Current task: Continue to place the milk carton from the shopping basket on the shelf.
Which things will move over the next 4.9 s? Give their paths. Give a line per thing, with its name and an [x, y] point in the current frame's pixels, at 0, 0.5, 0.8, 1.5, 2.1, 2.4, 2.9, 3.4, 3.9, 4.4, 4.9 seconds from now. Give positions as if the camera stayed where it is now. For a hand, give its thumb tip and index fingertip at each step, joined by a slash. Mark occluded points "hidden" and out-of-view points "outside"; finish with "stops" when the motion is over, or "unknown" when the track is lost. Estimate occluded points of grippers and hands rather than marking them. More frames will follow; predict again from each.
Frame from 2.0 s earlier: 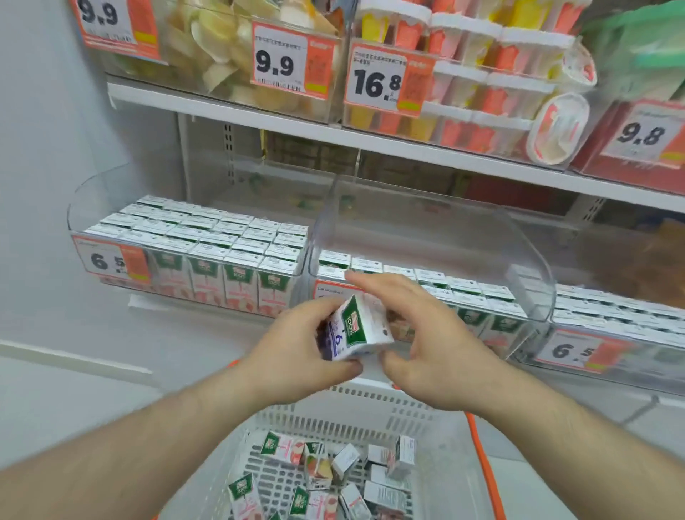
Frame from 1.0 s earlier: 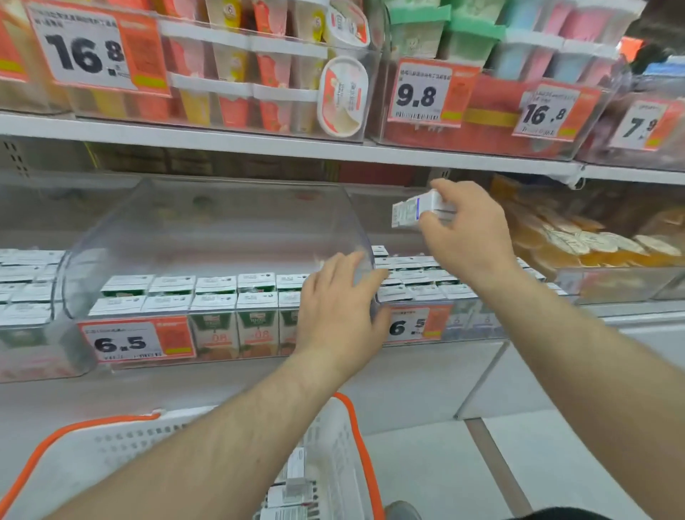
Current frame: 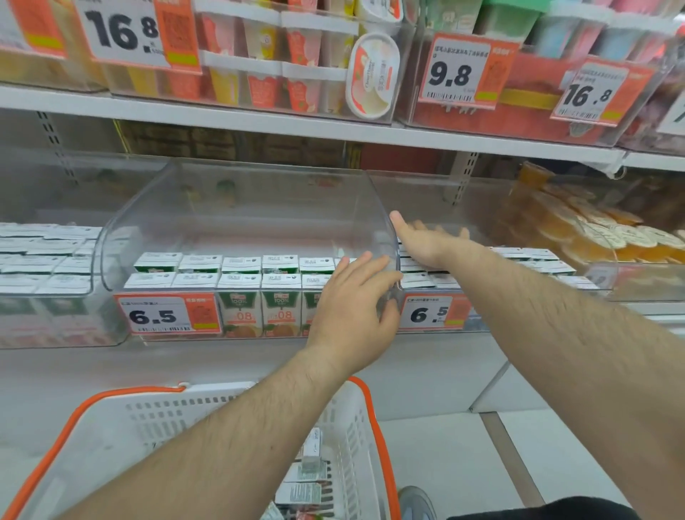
green and white carton with orange fruit print: hidden hidden outside outside outside outside [250, 454] [211, 370] [161, 321] [167, 312] [178, 226]
green and white carton with orange fruit print: [249, 470] [249, 470] [249, 470] [249, 470] [246, 456] [229, 445] [172, 443] [69, 475] [142, 397] [119, 366] [101, 340]
left hand: [387, 301]/[394, 278] [322, 359]/[328, 341] [265, 404]/[270, 401] outside [255, 466]/[244, 445] [225, 437]/[225, 436] [189, 396]/[192, 409] [178, 426]/[194, 374] [191, 358]/[172, 308] [172, 333]/[162, 306] [133, 319]/[138, 280]
right hand: [392, 214]/[404, 220] [342, 302]/[346, 301] [270, 381]/[268, 380] outside outside outside [256, 431]/[248, 446] [230, 339]/[188, 374] [179, 283]/[162, 364] [111, 338]/[152, 288] [174, 225]/[179, 220]

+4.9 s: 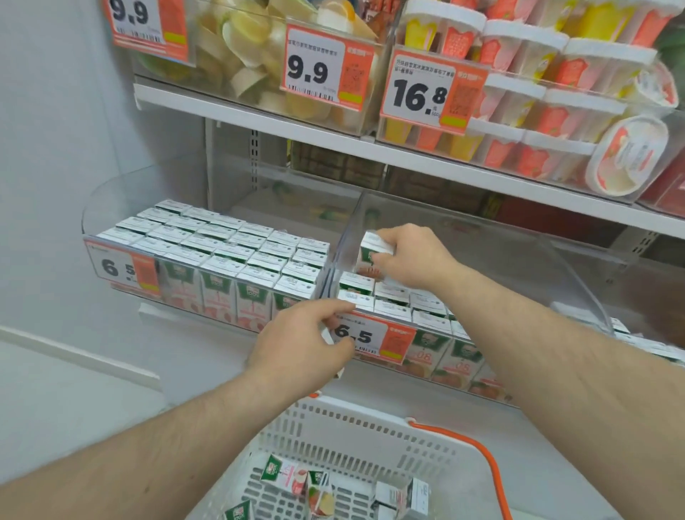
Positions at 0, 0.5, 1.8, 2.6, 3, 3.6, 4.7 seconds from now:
green and white carton with orange fruit print: [374, 254] [355, 269] [362, 269] stops
green and white carton with orange fruit print: [333, 348] [326, 337] [344, 359] [359, 335] [427, 244] [393, 279] [393, 280]
left hand: [352, 336]/[358, 300] [338, 303]/[334, 277] [306, 266]/[345, 289] [370, 349]/[360, 318] [372, 355]/[368, 283] [351, 363]/[360, 292] [303, 447]/[318, 428]
right hand: [376, 254]/[374, 248] [369, 278]/[352, 276] [349, 364]/[367, 348] [354, 373]/[371, 316] [426, 247]/[427, 237] [390, 276]/[396, 281] [349, 409]/[359, 424]

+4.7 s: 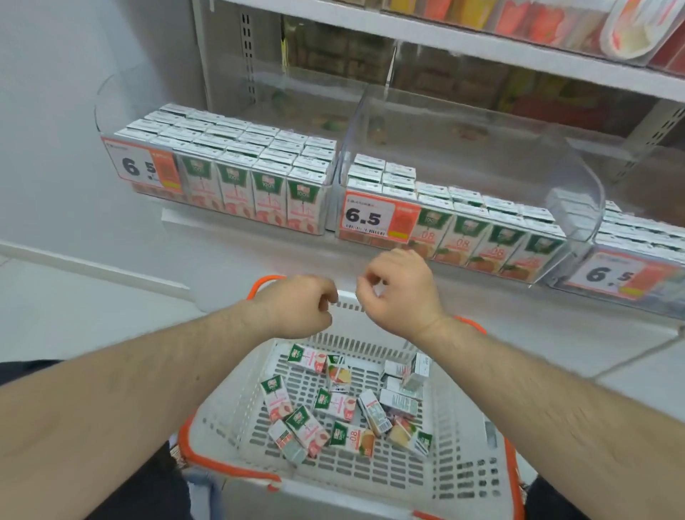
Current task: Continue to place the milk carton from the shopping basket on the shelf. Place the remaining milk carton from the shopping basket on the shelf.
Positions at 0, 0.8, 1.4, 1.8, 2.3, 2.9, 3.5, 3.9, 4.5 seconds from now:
green and white carton with orange fruit print: [352, 439] [352, 439] [338, 442] [358, 387] [398, 264] [412, 202] [471, 148] [430, 168] [428, 177]
green and white carton with pink peach print: [276, 397] [276, 397] [289, 377] [306, 344] [335, 284] [371, 224] [370, 246] [363, 247] [360, 223]
left hand: [325, 312]/[335, 300] [280, 374]/[275, 369] [294, 405]/[282, 382] [325, 358]/[310, 348] [352, 263]/[349, 276] [397, 237]/[398, 213] [390, 212]/[386, 175] [386, 204]/[388, 174] [335, 149]/[372, 159]
right hand: [362, 275]/[371, 288] [350, 412]/[348, 414] [365, 476]/[353, 432] [350, 406]/[360, 382] [379, 296]/[402, 242] [387, 223]/[429, 143] [477, 123]/[473, 134] [423, 166]/[434, 166] [423, 136]/[428, 176]

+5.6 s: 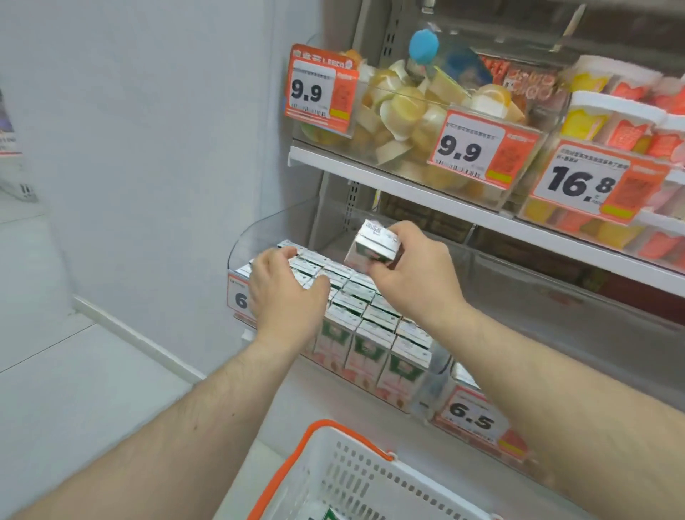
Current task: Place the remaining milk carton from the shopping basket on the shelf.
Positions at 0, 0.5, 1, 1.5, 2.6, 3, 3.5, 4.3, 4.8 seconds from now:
green and white carton with pink peach print: [372, 246] [304, 234] [300, 242] stops
green and white carton with pink peach print: outside outside outside outside outside outside outside [372, 503] [376, 477]
left hand: [319, 274]/[297, 250] [302, 290]/[292, 267] [303, 290]/[296, 267] [298, 284]/[294, 265] [401, 505]/[412, 493] outside outside/[345, 507] [380, 495]/[382, 458] [415, 434]/[414, 453]
right hand: [366, 258]/[377, 240] [301, 243]/[308, 249] [308, 244]/[309, 256] [314, 229]/[321, 246] [475, 516]/outside outside outside outside outside/[468, 464]

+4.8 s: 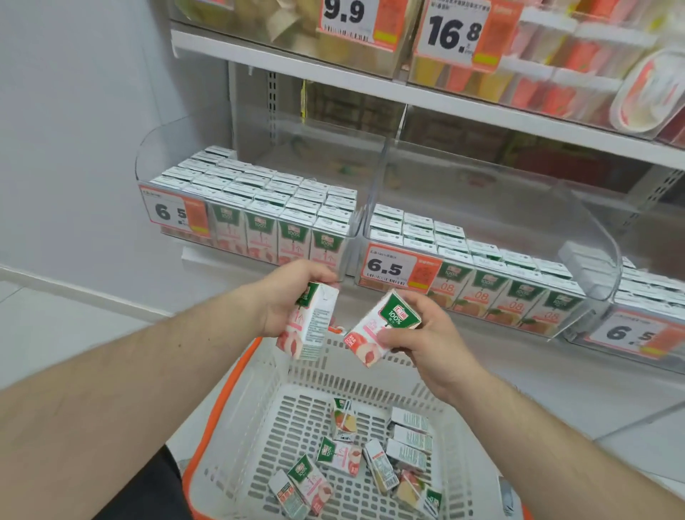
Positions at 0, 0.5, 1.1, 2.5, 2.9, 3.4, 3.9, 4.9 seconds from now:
green and white carton with pink peach print: [382, 327] [350, 262] [293, 205] [241, 156] stops
green and white carton with pink peach print: [308, 321] [314, 278] [262, 221] [219, 220] [221, 210] [212, 172] [285, 134] [270, 165]
left hand: [339, 286]/[336, 296] [345, 296]/[355, 261] [284, 223]/[295, 215] [203, 157]/[221, 160] [175, 147]/[212, 151] [157, 117]/[208, 132] [250, 192]/[231, 173] [260, 198]/[241, 172]
right hand: [377, 343]/[384, 300] [340, 284]/[351, 222] [274, 206]/[290, 185] [246, 158]/[251, 163] [241, 139]/[271, 145] [206, 185]/[201, 154] [291, 132]/[294, 113] [273, 160]/[275, 155]

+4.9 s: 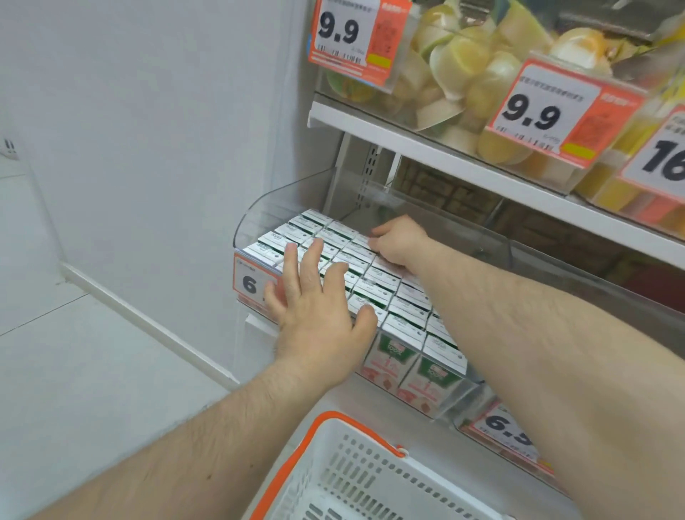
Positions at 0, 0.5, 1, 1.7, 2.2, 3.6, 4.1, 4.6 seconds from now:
green and white carton with fruit print and straw: outside outside outside outside outside [572, 448] [625, 462] [675, 388]
green and white carton with fruit print and straw: hidden hidden outside outside outside outside outside [587, 502]
left hand: [365, 300]/[347, 261] [431, 411]/[419, 351] outside/[427, 488] outside outside [615, 513]/[629, 461] [643, 517]/[669, 470] [584, 462]/[583, 403]
right hand: [372, 239]/[372, 232] [451, 306]/[437, 309] [463, 499]/[451, 501] outside outside [603, 468]/[565, 489] [657, 501]/[637, 431] outside

